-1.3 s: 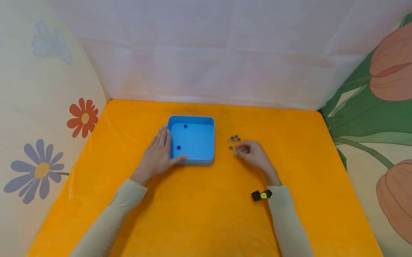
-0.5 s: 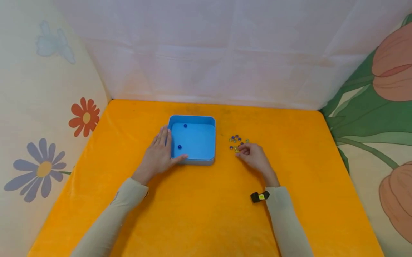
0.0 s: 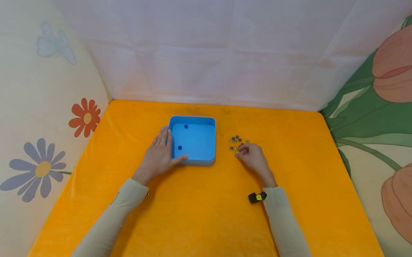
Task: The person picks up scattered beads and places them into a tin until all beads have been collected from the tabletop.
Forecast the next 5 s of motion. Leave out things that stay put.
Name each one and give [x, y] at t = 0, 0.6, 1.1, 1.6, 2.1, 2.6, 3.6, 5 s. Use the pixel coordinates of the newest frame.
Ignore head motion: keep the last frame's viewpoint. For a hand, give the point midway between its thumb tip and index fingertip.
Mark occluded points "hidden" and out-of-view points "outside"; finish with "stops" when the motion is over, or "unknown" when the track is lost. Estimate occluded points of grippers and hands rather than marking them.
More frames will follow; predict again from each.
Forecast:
yellow glass bead: [237, 155] [237, 155] [238, 155] [233, 152] [228, 147] [221, 140] [211, 133] [201, 124]
right hand: [229, 153] [230, 153] [229, 154] [225, 152] [220, 147] [213, 141] [204, 134] [193, 124]

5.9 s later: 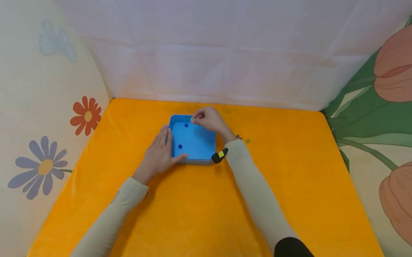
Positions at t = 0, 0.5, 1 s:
yellow glass bead: [192, 121] [187, 129] [187, 129]
right hand: [185, 120] [185, 119] [204, 125]

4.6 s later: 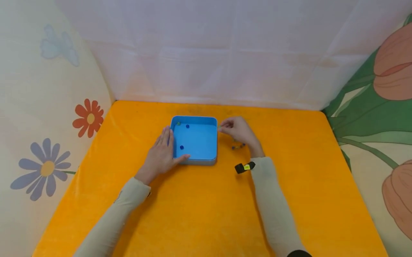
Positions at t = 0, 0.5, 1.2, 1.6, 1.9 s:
clear green glass bead: [220, 128] [208, 127] [194, 126] [189, 126] [188, 126]
right hand: [212, 129] [200, 126] [187, 125] [183, 125] [181, 126]

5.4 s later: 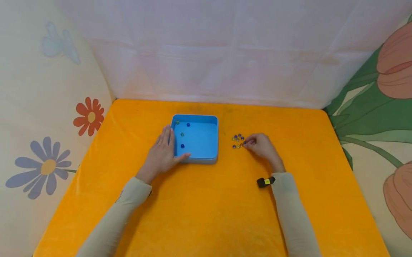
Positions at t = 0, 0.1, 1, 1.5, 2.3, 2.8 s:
dark blue glass bead: [245, 143] [245, 143] [240, 136] [232, 131] [208, 124] [200, 122]
right hand: [237, 145] [237, 145] [235, 138] [224, 133] [200, 125] [193, 124]

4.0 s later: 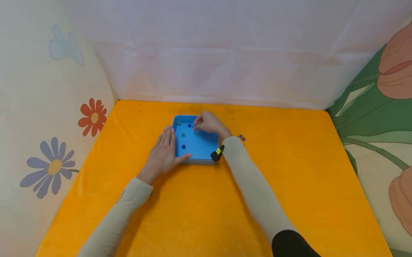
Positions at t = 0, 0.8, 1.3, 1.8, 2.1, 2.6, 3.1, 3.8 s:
dark blue glass bead: [194, 126] [186, 132] stops
right hand: [187, 127] [198, 126] [221, 137] [237, 145] [238, 147] stops

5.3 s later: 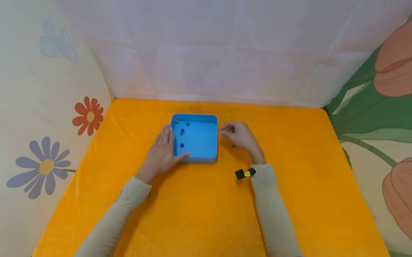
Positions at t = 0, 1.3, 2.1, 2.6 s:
clear bead with dark swirl: [221, 133] [202, 124] [194, 121] hidden
right hand: [213, 132] [193, 124] [186, 121] unknown

